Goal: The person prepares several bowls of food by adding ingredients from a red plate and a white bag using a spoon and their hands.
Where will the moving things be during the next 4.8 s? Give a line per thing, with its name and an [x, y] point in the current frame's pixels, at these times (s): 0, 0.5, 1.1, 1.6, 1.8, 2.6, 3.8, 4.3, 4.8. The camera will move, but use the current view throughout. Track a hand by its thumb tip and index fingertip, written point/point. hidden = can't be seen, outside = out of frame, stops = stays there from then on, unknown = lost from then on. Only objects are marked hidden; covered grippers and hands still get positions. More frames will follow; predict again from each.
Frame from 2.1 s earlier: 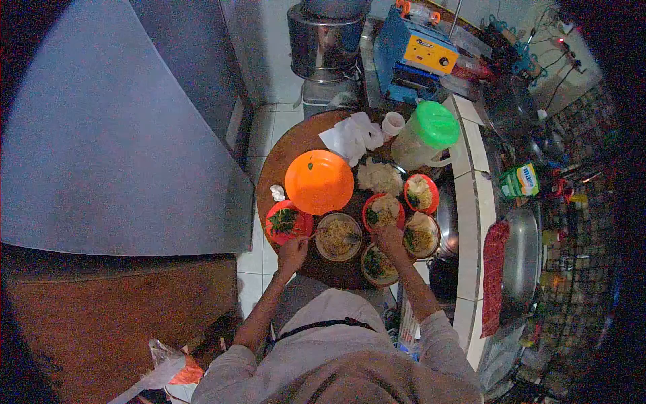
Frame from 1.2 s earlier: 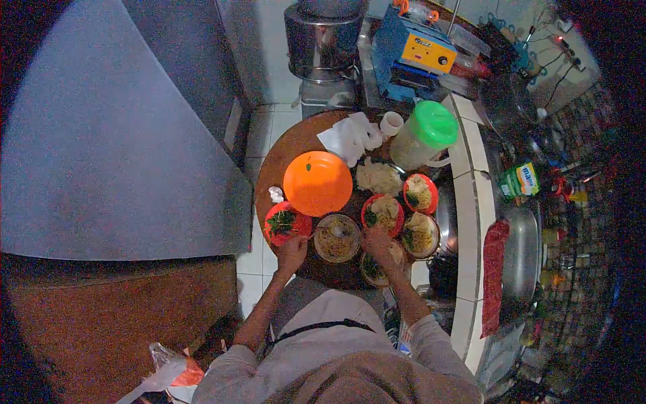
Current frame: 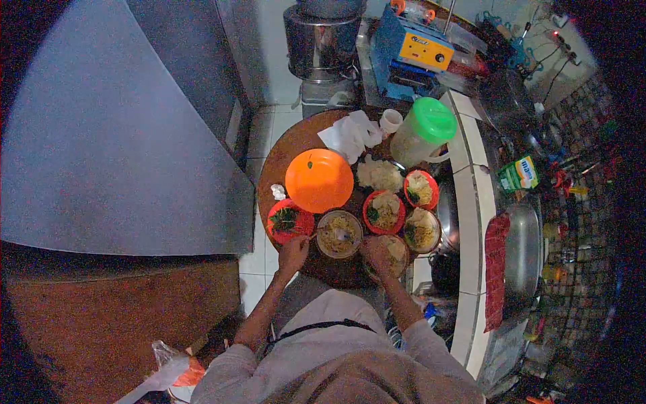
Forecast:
metal spoon: [317, 233] [314, 237] [319, 259] [325, 277] [323, 289] [322, 295] [317, 249] [325, 250] [326, 246]
metal spoon: [353, 239] [358, 243] [357, 236] [336, 230] [348, 242] [359, 238] stops
left hand: [308, 240]/[307, 238] [304, 242]/[303, 238] [314, 266]/[311, 265] [320, 291]/[317, 283] [318, 305]/[314, 297] [318, 306]/[314, 298] [311, 257]/[308, 255] [324, 262]/[319, 263] [323, 262]/[318, 263]
right hand: [359, 243]/[364, 245] [380, 246]/[385, 243] [368, 238]/[372, 236] [342, 237]/[346, 235] [356, 244]/[360, 242] [369, 239]/[375, 234] [357, 241]/[360, 234] [371, 241]/[372, 234] [369, 238]/[369, 236]

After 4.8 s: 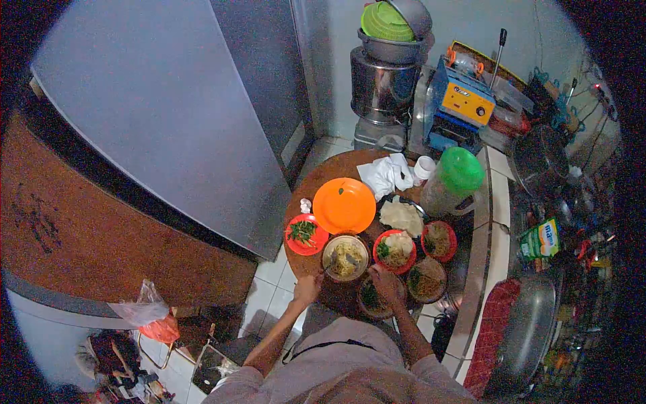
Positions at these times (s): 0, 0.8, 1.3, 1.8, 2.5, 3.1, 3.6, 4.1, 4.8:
right hand: [370, 269]/[372, 268] [371, 272]/[375, 276] [369, 271]/[371, 275] [368, 277]/[368, 276] [367, 276]/[367, 280] [369, 269]/[371, 273] [356, 270]/[363, 271] [366, 268]/[368, 266] [372, 259]/[377, 259]

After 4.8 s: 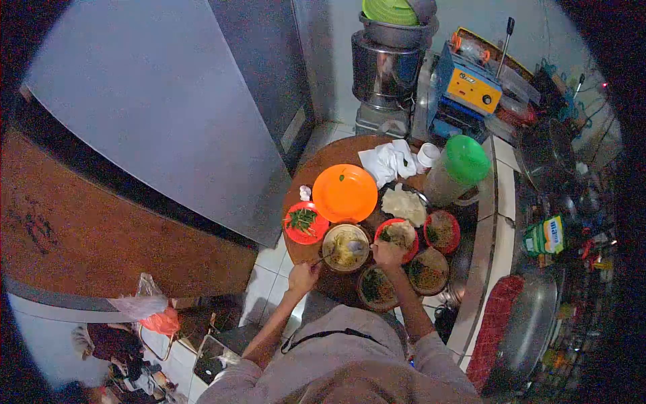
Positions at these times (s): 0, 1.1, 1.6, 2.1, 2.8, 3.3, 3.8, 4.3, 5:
metal spoon: [325, 258] [323, 255] [322, 257] [311, 246] [284, 229] [278, 218] [278, 219] [290, 223] [284, 221]
metal spoon: [362, 246] [364, 257] [361, 259] [356, 253] [331, 226] [322, 235] [314, 231] [308, 228] [316, 231]
left hand: [321, 264]/[316, 268] [317, 265]/[317, 259] [314, 268]/[313, 264] [307, 264]/[306, 254] [272, 252]/[274, 237] [266, 237]/[266, 227] [266, 225]/[263, 228] [284, 234]/[283, 235] [271, 236]/[274, 231]
right hand: [373, 246]/[378, 246] [373, 260]/[378, 260] [371, 263]/[379, 262] [368, 263]/[372, 261] [334, 243]/[333, 230] [328, 251]/[326, 235] [319, 241]/[315, 230] [307, 234]/[309, 232] [323, 240]/[322, 234]

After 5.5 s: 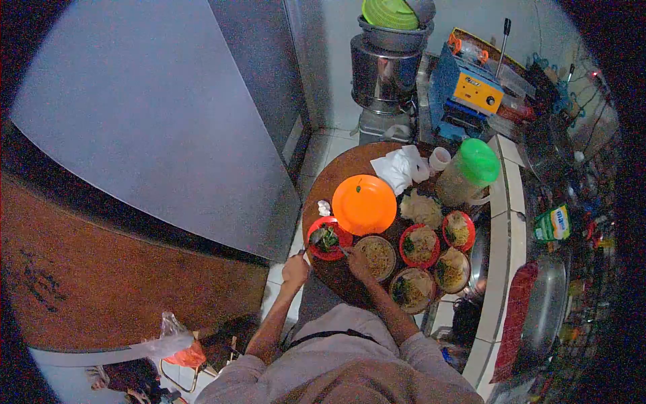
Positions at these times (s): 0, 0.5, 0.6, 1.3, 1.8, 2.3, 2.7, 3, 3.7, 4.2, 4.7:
metal spoon: [311, 243] [313, 241] [313, 240] [327, 244] [345, 253] [352, 261] [348, 255] [347, 251] [349, 253] [345, 250] [350, 254]
metal spoon: [337, 246] [341, 247] [343, 245] [376, 257] [380, 260] [380, 261] [381, 255] [384, 255] [385, 258] [382, 260] [374, 264]
portion of leafy greens: [326, 238] [329, 238] [330, 236] [362, 247] [366, 254] stops
left hand: [304, 258]/[301, 263] [302, 261]/[304, 251] [301, 260]/[302, 250] [310, 264]/[315, 251] [328, 269]/[332, 258] [336, 275]/[337, 266] [334, 271]/[335, 262] [334, 268]/[334, 259] [336, 271]/[336, 262] [332, 271]/[332, 259] [338, 269]/[338, 262]
right hand: [347, 260]/[344, 255] [343, 260]/[335, 261] [352, 249]/[347, 247] [388, 262]/[385, 260] [384, 265]/[387, 263] [387, 264]/[390, 264] [388, 266]/[391, 260] [391, 264]/[393, 253] [393, 267]/[394, 260] [393, 269]/[397, 264] [386, 272]/[389, 271]

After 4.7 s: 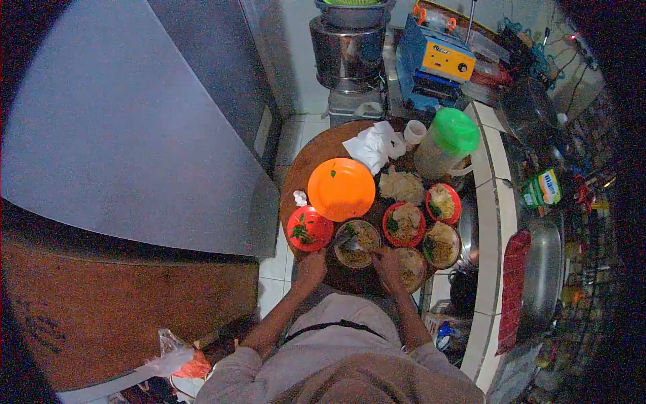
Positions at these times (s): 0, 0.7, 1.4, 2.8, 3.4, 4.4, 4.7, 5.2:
metal spoon: [332, 242] [328, 238] [334, 243] [341, 246] [331, 245] [334, 245] [328, 240] [283, 233]
metal spoon: [359, 248] [362, 249] [362, 252] [365, 248] [367, 248] [363, 252] [362, 248] [339, 246]
left hand: [323, 259]/[321, 252] [314, 257]/[316, 246] [322, 261]/[320, 256] [333, 257]/[331, 257] [318, 262]/[318, 255] [322, 262]/[322, 256] [314, 257]/[315, 245] [277, 249]/[275, 247]
right hand: [373, 256]/[376, 254] [372, 256]/[375, 252] [373, 264]/[376, 253] [374, 253]/[378, 247] [374, 254]/[379, 248] [370, 260]/[375, 256] [377, 256]/[381, 253] [352, 255]/[356, 246]

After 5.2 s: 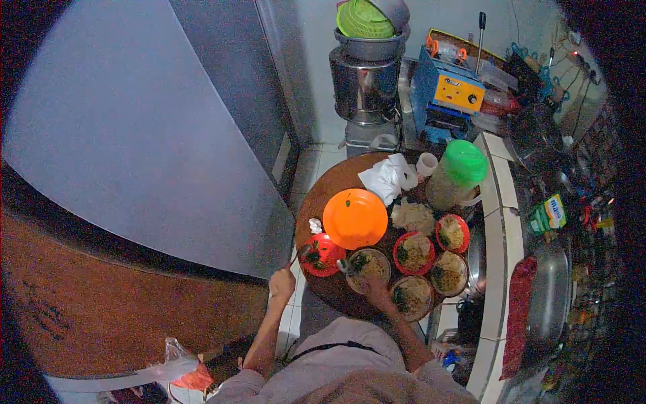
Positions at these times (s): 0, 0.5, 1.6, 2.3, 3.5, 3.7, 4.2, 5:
metal spoon: [297, 258] [296, 264] [296, 257] [314, 275] [311, 304] [316, 286] [320, 248] [301, 252]
metal spoon: [350, 272] [332, 261] [326, 259] [399, 294] [416, 283] [413, 278] [410, 275] [335, 264]
left hand: [290, 272]/[289, 270] [287, 275]/[286, 277] [287, 270]/[286, 271] [299, 287]/[303, 280] [295, 314]/[300, 307] [303, 297]/[308, 288] [305, 265]/[307, 256] [289, 261]/[286, 266]
right hand: [363, 281]/[367, 273] [339, 273]/[337, 264] [337, 269]/[333, 261] [403, 304]/[404, 297] [416, 293]/[419, 284] [413, 288]/[417, 276] [414, 289]/[421, 282] [338, 275]/[340, 268]

